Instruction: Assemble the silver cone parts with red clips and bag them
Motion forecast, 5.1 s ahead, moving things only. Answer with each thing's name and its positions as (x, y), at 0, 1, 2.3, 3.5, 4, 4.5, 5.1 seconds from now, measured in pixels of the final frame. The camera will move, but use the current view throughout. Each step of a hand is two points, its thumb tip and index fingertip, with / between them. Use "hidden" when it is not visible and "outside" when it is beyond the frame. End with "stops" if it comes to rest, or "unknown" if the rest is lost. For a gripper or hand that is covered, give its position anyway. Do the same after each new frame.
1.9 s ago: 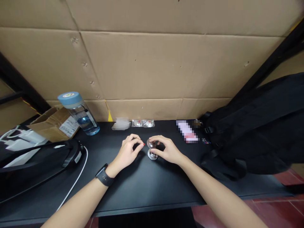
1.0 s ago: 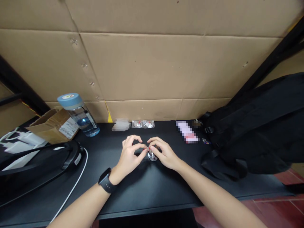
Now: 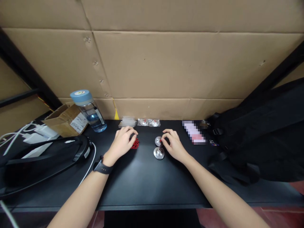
silver cone: (159, 153) (159, 147) (153, 144) (153, 150) (151, 143) (154, 143) (156, 144)
red clip: hidden (147, 145) (153, 145) (155, 149) (148, 141) (150, 142) (150, 143)
left hand: (137, 136)/(138, 135) (148, 144)/(148, 145) (152, 145)/(150, 147) (155, 150)/(154, 147) (148, 144)/(150, 143) (152, 143)/(150, 140) (153, 145)/(150, 142)
right hand: (162, 139)/(162, 141) (160, 154)/(156, 147) (155, 152)/(158, 146) (159, 147)/(159, 149) (161, 140)/(160, 142) (157, 144)/(157, 144) (155, 153)/(153, 138)

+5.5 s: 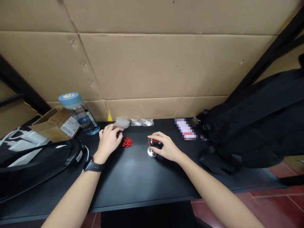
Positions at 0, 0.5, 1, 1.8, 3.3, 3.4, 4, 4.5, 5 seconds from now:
silver cone: (153, 142) (153, 140) (156, 138) (158, 137) (152, 138) (150, 137) (149, 137) (144, 133) (142, 135)
silver cone: (152, 142) (152, 139) (155, 137) (157, 137) (151, 138) (149, 138) (148, 137) hidden hidden
red clip: (156, 142) (156, 138) (160, 137) (161, 138) (154, 137) (153, 137) (150, 136) hidden hidden
small clear plastic bag: hidden (115, 125) (116, 126) (147, 135) (146, 132) (146, 132) (145, 132) (141, 132) (141, 132)
left hand: (121, 133)/(123, 132) (111, 132)/(115, 131) (109, 128)/(112, 129) (144, 144)/(145, 139) (146, 142)/(146, 139) (146, 142)/(146, 139) (145, 143)/(146, 137) (142, 143)/(143, 135) (139, 142)/(140, 136)
right hand: (152, 148)/(147, 138) (154, 146)/(150, 137) (156, 144)/(153, 135) (159, 141)/(153, 134) (152, 142)/(151, 138) (152, 143)/(149, 137) (151, 141)/(151, 134) (144, 140)/(143, 131) (144, 139)/(146, 136)

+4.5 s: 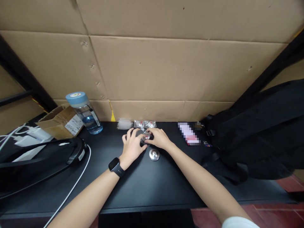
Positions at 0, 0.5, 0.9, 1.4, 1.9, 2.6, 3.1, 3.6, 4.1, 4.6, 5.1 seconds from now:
silver cone: (147, 136) (145, 137) (144, 136) (144, 132) (147, 135) (145, 136) (145, 139) (165, 128) (161, 124) stops
small clear plastic bag: (144, 134) (144, 134) (144, 138) (144, 137) (146, 135) (145, 136) (144, 139) (164, 128) (161, 124) stops
silver cone: (154, 155) (154, 155) (154, 155) (154, 155) (154, 155) (154, 155) (154, 155) (154, 155) (154, 155) (153, 153) (153, 142)
left hand: (144, 145)/(146, 137) (142, 144)/(143, 138) (142, 145)/(143, 139) (137, 138)/(141, 134) (141, 138)/(139, 141) (139, 138)/(141, 128) (141, 139)/(142, 140) (130, 134)/(132, 134) (132, 144)/(134, 142) (131, 145)/(133, 146) (139, 142)/(139, 142)
right hand: (146, 142)/(146, 133) (146, 142)/(148, 139) (147, 135)/(147, 132) (151, 138)/(149, 135) (152, 136)/(152, 138) (150, 137)/(148, 133) (147, 143)/(145, 142) (168, 131)/(164, 131) (158, 149)/(153, 139) (153, 161)/(150, 150) (152, 149)/(150, 139)

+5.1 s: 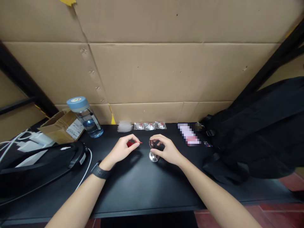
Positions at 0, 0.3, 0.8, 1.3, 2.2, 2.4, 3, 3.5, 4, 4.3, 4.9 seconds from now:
silver cone: (153, 143) (150, 144) (148, 144) (149, 143) (147, 146) (147, 146) (150, 148) (150, 151) (151, 143) (157, 141) (159, 140)
red clip: (140, 143) (146, 144) (145, 144) (147, 143) (144, 145) (143, 146) (145, 147) (145, 150) (153, 142) (160, 141) (159, 140)
left hand: (139, 144)/(139, 144) (144, 145)/(144, 145) (146, 145)/(146, 146) (145, 144)/(146, 145) (145, 145)/(147, 146) (145, 146)/(146, 145) (146, 145)/(147, 146) (148, 150)/(148, 146) (141, 147)/(144, 135) (131, 146)/(133, 145) (134, 146)/(133, 148)
right hand: (152, 151)/(150, 141) (150, 151)/(149, 140) (147, 153)/(149, 142) (148, 152)/(151, 141) (146, 155)/(150, 145) (146, 155)/(150, 145) (150, 147)/(149, 147) (152, 148)/(150, 148) (156, 141)/(155, 143) (161, 139)/(160, 140) (154, 162)/(149, 154)

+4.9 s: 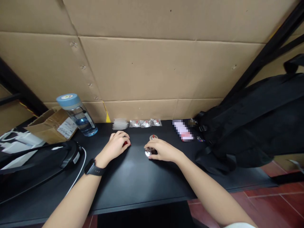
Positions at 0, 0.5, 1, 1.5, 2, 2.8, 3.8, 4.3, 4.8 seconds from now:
silver cone: (153, 137) (153, 137) (153, 137) (153, 137) (153, 137) hidden (144, 140) (143, 143) (144, 142)
silver cone: (149, 151) (148, 150) (143, 141) (141, 143) (143, 143) (144, 148) (142, 140) stops
red clip: (154, 137) hidden hidden hidden hidden hidden (146, 139) (146, 141) (147, 142)
red clip: (129, 144) (134, 141) (140, 142) (140, 144) (141, 143) (142, 146) (139, 140) stops
left hand: (129, 144)/(129, 146) (134, 142)/(134, 143) (139, 142)/(136, 137) (139, 144)/(136, 139) (140, 143)/(137, 140) (144, 147)/(142, 139) (140, 140)/(136, 136) (141, 141)/(137, 137) (142, 142)/(139, 138)
right hand: (150, 158)/(145, 151) (149, 156)/(145, 147) (143, 149)/(144, 138) (141, 152)/(144, 139) (145, 144)/(143, 144) (145, 145)/(144, 146) (147, 139)/(146, 139) (145, 143)/(144, 138) (143, 150)/(142, 136)

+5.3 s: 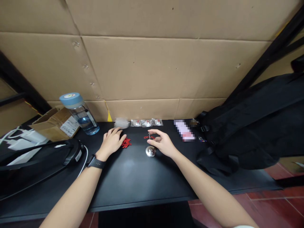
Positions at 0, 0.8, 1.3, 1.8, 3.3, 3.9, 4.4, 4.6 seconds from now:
red clip: (152, 137) (154, 136) (154, 137) (158, 134) (154, 137) hidden hidden hidden
small clear plastic bag: hidden (121, 124) (123, 126) (147, 137) (143, 133) (144, 132) (147, 137) (147, 137)
left hand: (125, 136)/(124, 133) (124, 134)/(124, 132) (126, 132)/(127, 131) (144, 147)/(145, 148) (148, 147)/(150, 145) (147, 147)/(149, 147) (137, 140)/(142, 136) (142, 140)/(142, 138)
right hand: (148, 142)/(148, 132) (150, 140)/(150, 131) (149, 140)/(150, 131) (152, 138)/(151, 129) (154, 140)/(152, 137) (150, 138)/(150, 134) (154, 131)/(153, 130) (153, 136)/(152, 134)

